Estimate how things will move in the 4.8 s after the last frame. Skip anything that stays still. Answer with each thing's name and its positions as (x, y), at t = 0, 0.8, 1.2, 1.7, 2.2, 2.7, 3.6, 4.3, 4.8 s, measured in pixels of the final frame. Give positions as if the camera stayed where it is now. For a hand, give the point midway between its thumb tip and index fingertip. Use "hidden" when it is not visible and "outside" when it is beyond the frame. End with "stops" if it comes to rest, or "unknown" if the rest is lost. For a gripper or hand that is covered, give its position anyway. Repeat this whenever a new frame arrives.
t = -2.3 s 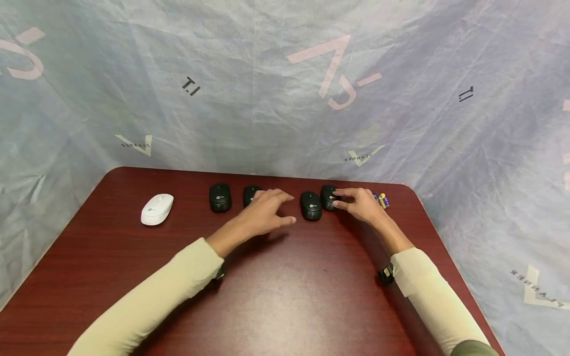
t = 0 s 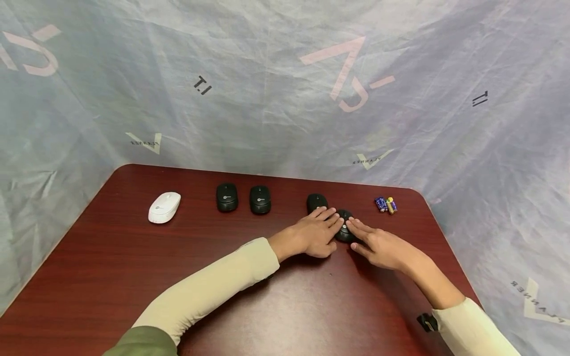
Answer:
black wireless mouse: (344, 225) (328, 236) (309, 239) (282, 236) (277, 234) (278, 235) (284, 233) (289, 224) (287, 225)
left hand: (341, 232) (323, 249) (304, 251) (273, 247) (268, 242) (274, 237) (283, 232) (287, 213) (287, 209)
right hand: (351, 235) (335, 247) (317, 250) (286, 246) (281, 242) (286, 239) (292, 231) (295, 217) (290, 215)

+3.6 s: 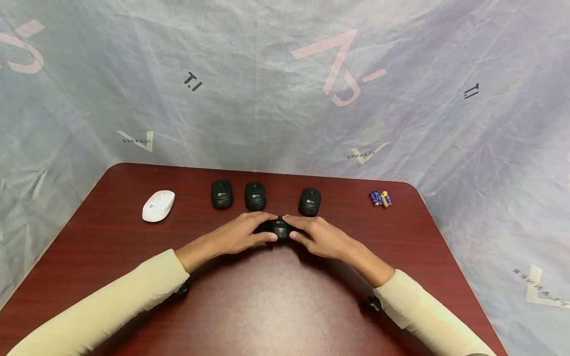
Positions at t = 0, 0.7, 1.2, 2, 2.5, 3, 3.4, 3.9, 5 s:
black curved battery cover: hidden (286, 208) (284, 206) (285, 209) (286, 213) (301, 213) (307, 228) stops
left hand: (278, 228) (281, 209) (281, 205) (287, 216) (287, 224) (278, 221) (276, 216) (274, 211) (273, 210)
right hand: (287, 227) (289, 213) (285, 211) (287, 212) (288, 214) (304, 210) (309, 227) (308, 229) (318, 227)

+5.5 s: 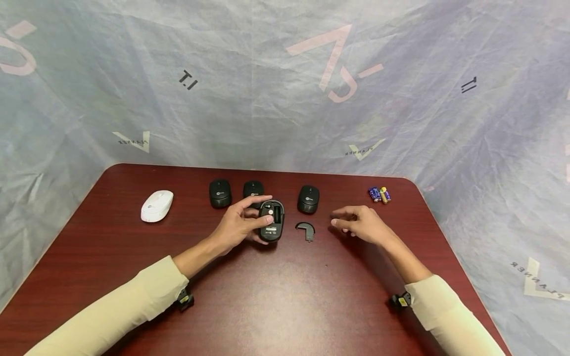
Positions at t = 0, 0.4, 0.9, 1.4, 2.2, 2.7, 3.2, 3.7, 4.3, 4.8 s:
blue and yellow AA battery: (386, 194) (386, 194) (386, 194) (386, 194) (387, 193) (390, 191) (391, 190) (396, 192) (389, 187) (368, 187)
right hand: (334, 219) (355, 207) (384, 196) (392, 195) (389, 193) (393, 190) (393, 190) (401, 192) (395, 188) (374, 190)

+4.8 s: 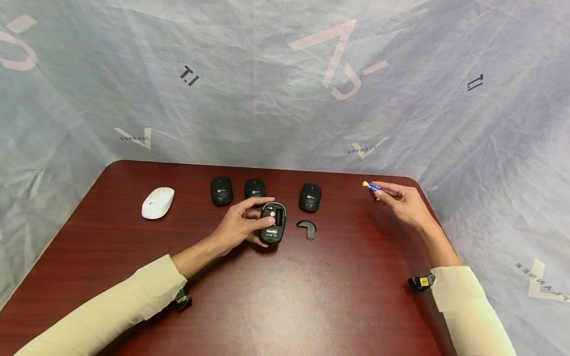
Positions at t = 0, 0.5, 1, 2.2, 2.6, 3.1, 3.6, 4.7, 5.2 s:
black wireless mouse: (273, 223) (276, 224) (278, 224) (282, 226) (283, 226) (281, 222) (280, 214) stops
blue and yellow AA battery: (371, 186) (346, 194) (320, 203) (291, 216) (290, 218) (288, 215) (286, 205) stops
left hand: (274, 211) (275, 211) (279, 211) (283, 212) (284, 212) (283, 208) (280, 198) stops
right hand: (376, 189) (350, 197) (325, 205) (295, 208) (292, 210) (288, 211) (284, 218) stops

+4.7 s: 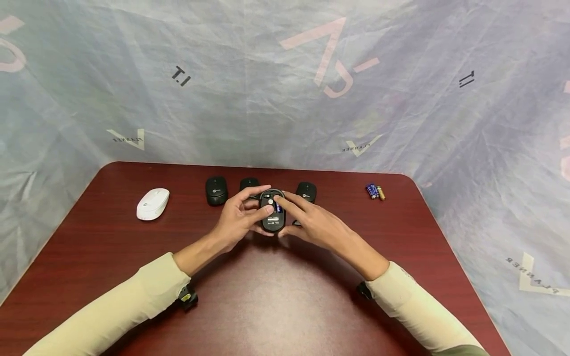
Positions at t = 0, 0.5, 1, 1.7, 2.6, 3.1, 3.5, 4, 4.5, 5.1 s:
black wireless mouse: (273, 212) (273, 210) (272, 209) (270, 211) (273, 214) (273, 214) (274, 216) (276, 219) (278, 222) (280, 224)
black curved battery cover: (302, 227) (302, 227) (302, 227) (302, 227) (304, 225) (307, 221) (308, 211) (304, 200) (295, 193) (285, 197)
blue and yellow AA battery: (279, 206) (280, 204) (278, 201) (276, 203) (280, 207) (279, 207) (280, 210) (282, 212) (285, 215) (287, 220)
left hand: (271, 198) (273, 197) (271, 195) (270, 199) (273, 202) (273, 202) (274, 204) (276, 207) (280, 209) (281, 211)
right hand: (278, 217) (280, 217) (285, 213) (309, 218) (302, 229) (304, 224) (306, 210) (304, 197) (295, 194) (286, 198)

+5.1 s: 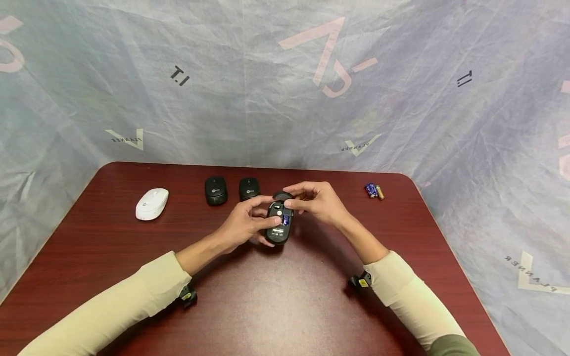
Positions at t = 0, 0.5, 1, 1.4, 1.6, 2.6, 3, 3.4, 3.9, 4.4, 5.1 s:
black wireless mouse: (279, 223) (278, 222) (277, 219) (277, 214) (274, 212) (274, 220) (275, 224) (277, 222) (273, 238) (271, 237) (267, 238)
black curved battery cover: (284, 197) (282, 200) (280, 202) (279, 200) (278, 197) (277, 205) (278, 209) hidden hidden hidden hidden
left hand: (280, 210) (279, 209) (278, 206) (276, 202) (274, 200) (274, 208) (276, 214) (276, 222) (268, 249) stops
right hand: (285, 197) (282, 202) (281, 203) (280, 203) (280, 210) (280, 212) (282, 212) (283, 220) (280, 246) (279, 245) (270, 244)

